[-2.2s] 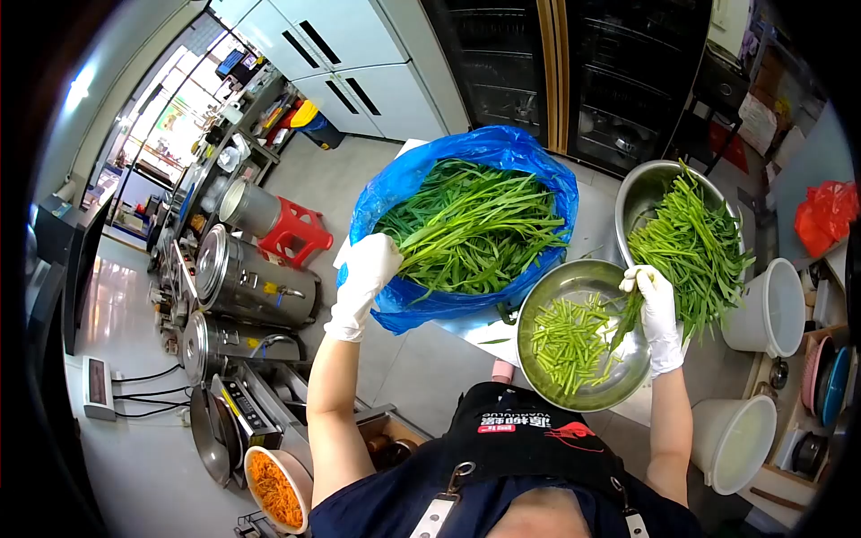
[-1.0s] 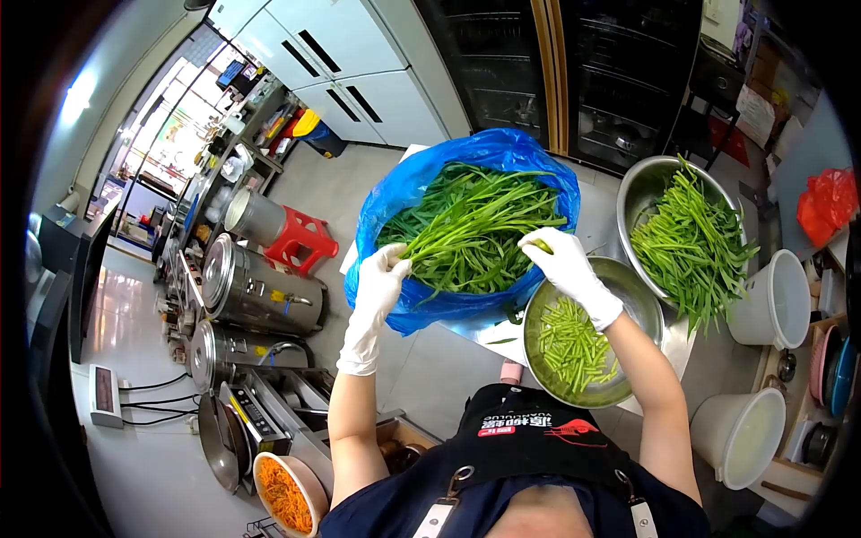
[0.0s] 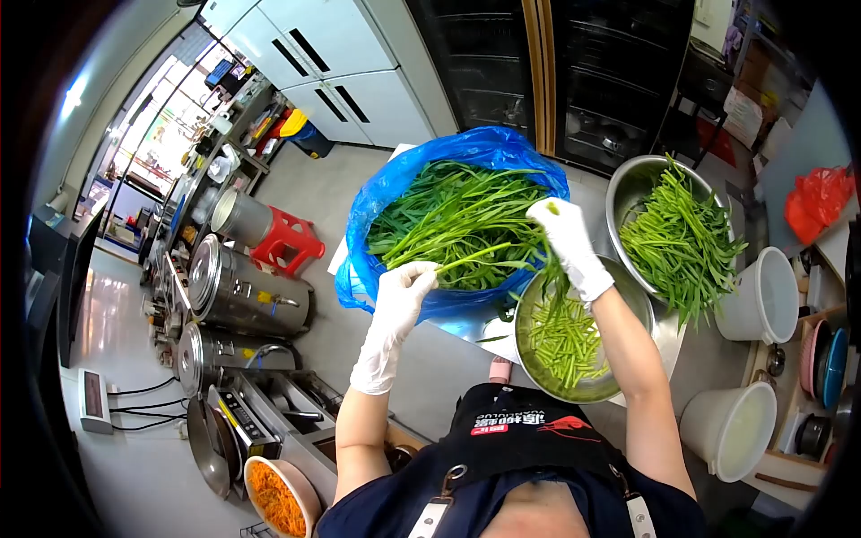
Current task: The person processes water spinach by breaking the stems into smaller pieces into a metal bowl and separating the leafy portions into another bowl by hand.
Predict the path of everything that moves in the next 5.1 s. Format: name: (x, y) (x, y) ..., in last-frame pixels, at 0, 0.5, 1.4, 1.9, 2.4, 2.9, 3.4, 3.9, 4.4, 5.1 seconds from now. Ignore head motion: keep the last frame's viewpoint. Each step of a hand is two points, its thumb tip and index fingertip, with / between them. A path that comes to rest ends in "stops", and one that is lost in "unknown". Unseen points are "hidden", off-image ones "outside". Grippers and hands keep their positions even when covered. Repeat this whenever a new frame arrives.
bunch of water spinach leaves: (553, 262) (607, 268) (621, 303) (592, 307) (562, 273) (558, 292) (545, 345) (545, 360) (607, 258) (624, 259)
water spinach stalk: (478, 254) (529, 275) hidden hidden hidden hidden hidden hidden hidden hidden
water spinach stalk: hidden hidden (458, 220) (464, 218) (498, 222) (492, 227) (492, 233) (474, 218) (530, 237) (539, 271)
left hand: (438, 273)/(440, 270) (521, 281)/(522, 283) (378, 230)/(374, 233) (391, 243)/(402, 241) (461, 280)/(467, 273) (480, 286)/(489, 285) (490, 296)/(493, 301) (491, 284)/(495, 288) (481, 314)/(476, 303) (474, 303)/(474, 289)
right hand: (529, 207)/(527, 209) (538, 282)/(541, 275) (629, 267)/(622, 273) (579, 272)/(576, 272) (479, 292)/(469, 269) (491, 298)/(493, 290) (505, 300)/(509, 298) (495, 323)/(494, 324) (553, 269)/(547, 261) (559, 277)/(558, 268)

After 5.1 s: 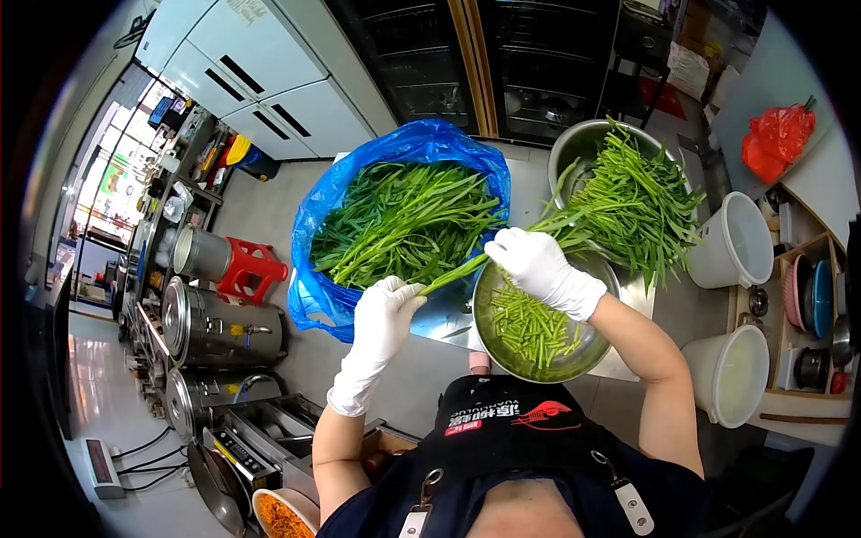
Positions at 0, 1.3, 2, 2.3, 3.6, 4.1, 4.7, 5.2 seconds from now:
bunch of water spinach leaves: (568, 231) (570, 297) (573, 292) (576, 291) (476, 253) (499, 258) (488, 346) (544, 283)
water spinach stalk: (484, 258) (528, 285) hidden hidden hidden hidden hidden hidden
water spinach stalk: hidden hidden (399, 229) (390, 207) (410, 241) (434, 227) (444, 228) (437, 245)
left hand: (420, 303)/(417, 289) (516, 291)/(523, 279) (341, 264)/(339, 262) (325, 238)/(319, 236) (381, 274)/(394, 283) (413, 276)/(426, 283) (433, 271)/(443, 273) (384, 315)/(388, 311)
right hand: (502, 262)/(499, 253) (562, 252)/(558, 254) (573, 253)/(567, 258) (578, 254)/(572, 259) (398, 290)/(389, 278) (424, 290)/(424, 280) (439, 304)/(439, 305) (545, 239)/(543, 240)

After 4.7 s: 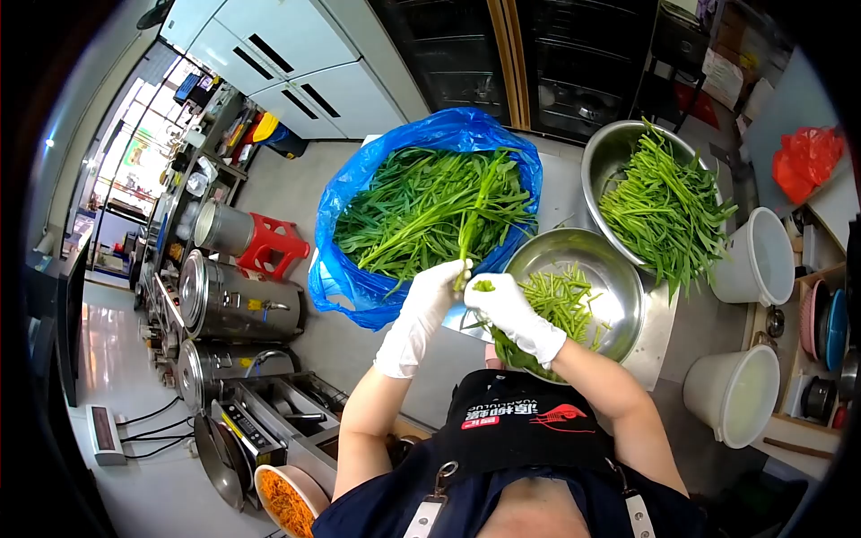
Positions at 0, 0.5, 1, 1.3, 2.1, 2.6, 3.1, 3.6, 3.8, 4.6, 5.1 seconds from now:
bunch of water spinach leaves: (509, 343) (572, 284) (594, 245) (573, 232) (602, 220) (570, 268) (579, 224) (581, 215) (553, 269) (559, 237) (556, 259)
water spinach stalk: (474, 219) (465, 236) (465, 266) (459, 276) (490, 265) (490, 257) (476, 266) (484, 253) (492, 247) (488, 260) (528, 266)
left hand: (459, 261)/(469, 264) (406, 304)/(410, 299) (380, 332)/(383, 323) (375, 335)/(376, 324) (388, 319)/(393, 306) (407, 301)/(409, 289) (416, 283)/(420, 274) (439, 276)/(441, 267) (451, 269)/(452, 266) (483, 270)/(474, 295) (522, 274)/(526, 269)
right hand: (463, 296)/(463, 297) (576, 239)/(574, 240) (522, 245)/(518, 233) (511, 259)/(505, 251) (541, 255)/(534, 238) (554, 233)/(551, 233) (515, 255)/(518, 245) (520, 251)/(518, 243) (526, 238)/(526, 234) (499, 280)/(491, 267) (555, 209)/(554, 207)

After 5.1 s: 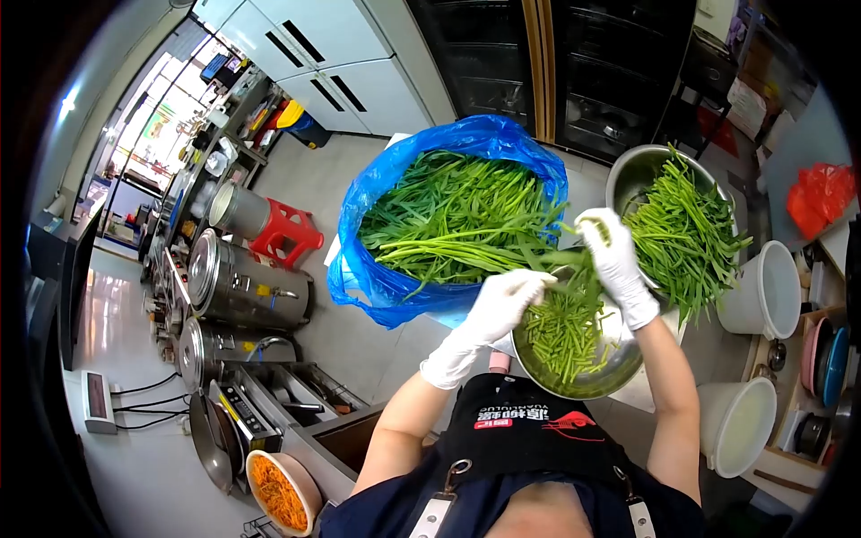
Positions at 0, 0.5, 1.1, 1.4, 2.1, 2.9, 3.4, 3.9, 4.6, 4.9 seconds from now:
bunch of water spinach leaves: (579, 276) (617, 256) (667, 252) (658, 264) (613, 263) (504, 280) (519, 255) (600, 268) (623, 258) (617, 258)
water spinach stalk: hidden (462, 248) (450, 223) (449, 230) (416, 173) (450, 239) (461, 226) (464, 223) (440, 185) (435, 189)
left hand: (545, 288)/(549, 283) (392, 246)/(392, 238) (373, 221)/(369, 207) (374, 229)/(368, 214) (339, 190)/(336, 187) (429, 258)/(415, 244) (419, 260)/(419, 248) (406, 251)/(404, 244) (343, 245)/(343, 238) (346, 249)/(346, 242)
right hand: (583, 227)/(581, 225) (638, 199)/(630, 202) (705, 188)/(694, 173) (655, 199)/(658, 185) (604, 222)/(608, 206) (446, 251)/(442, 234) (483, 210)/(481, 209) (619, 207)/(610, 209) (612, 201)/(609, 203) (596, 204)/(594, 195)

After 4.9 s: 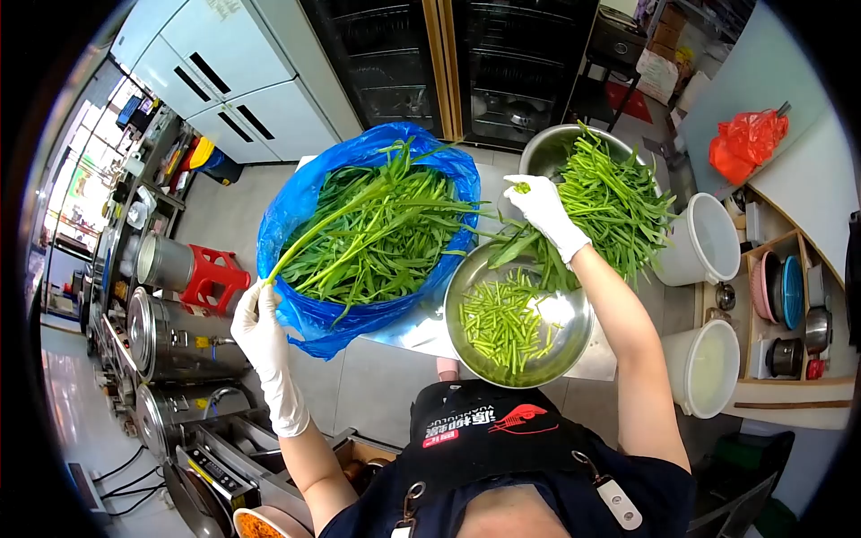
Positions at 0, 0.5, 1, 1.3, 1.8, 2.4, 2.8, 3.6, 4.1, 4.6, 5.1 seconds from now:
bunch of water spinach leaves: (541, 242) (547, 244) (559, 243) (565, 241) (517, 248) (498, 235) (488, 205) (465, 233) (467, 206) (437, 264) (465, 242)
water spinach stalk: (343, 208) (349, 214) (353, 219) (356, 219) (358, 229) (343, 216) (357, 234) (359, 233) (363, 255) (369, 243) (377, 273)
left hand: (266, 287)/(265, 280) (272, 286)/(274, 278) (276, 289)/(277, 281) (277, 289)/(280, 283) (288, 291)/(295, 296) (250, 299)/(257, 295) (273, 308)/(281, 306) (297, 293)/(306, 297) (333, 283)/(346, 294) (344, 271)/(356, 285) (373, 276)/(375, 301)
right hand: (510, 193)/(507, 184) (516, 193)/(512, 182) (524, 187)/(517, 178) (533, 186)/(527, 172) (487, 203)/(487, 197) (434, 214)/(427, 202) (402, 224)/(393, 212) (433, 168)/(432, 175) (391, 245)/(383, 235) (390, 225)/(390, 220) (386, 281)/(389, 275)

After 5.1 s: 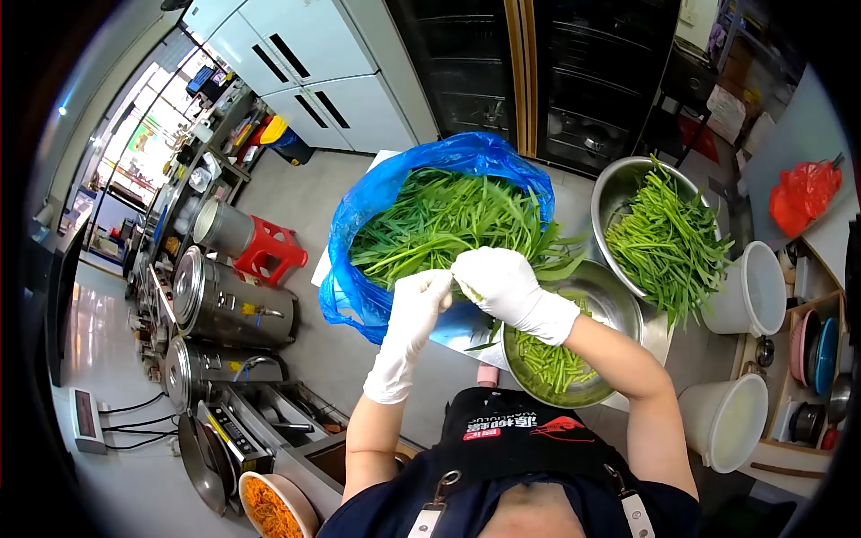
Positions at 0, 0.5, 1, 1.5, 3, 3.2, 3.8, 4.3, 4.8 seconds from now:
bunch of water spinach leaves: (541, 258) (546, 302) (639, 281) (617, 300) (573, 332) (553, 335) (600, 238) (652, 257) (678, 264)
water spinach stalk: (453, 273) (505, 290) hidden hidden hidden hidden hidden hidden hidden
water spinach stalk: hidden hidden (442, 242) (433, 242) (453, 218) (473, 216) (495, 236) (530, 238) (568, 239)
left hand: (449, 276)/(447, 300) (498, 285)/(507, 290) (372, 265)/(371, 264) (371, 269)/(371, 261) (390, 254)/(392, 261) (412, 258)/(420, 262) (464, 257)/(465, 258) (513, 245)/(502, 240) (553, 250)/(552, 262)
right hand: (461, 283)/(465, 278) (539, 248)/(537, 243) (681, 229)/(671, 227) (652, 235)/(638, 225) (561, 277)/(561, 269) (516, 285)/(516, 275) (521, 240)/(523, 236) (571, 248)/(572, 246) (612, 254)/(612, 251)

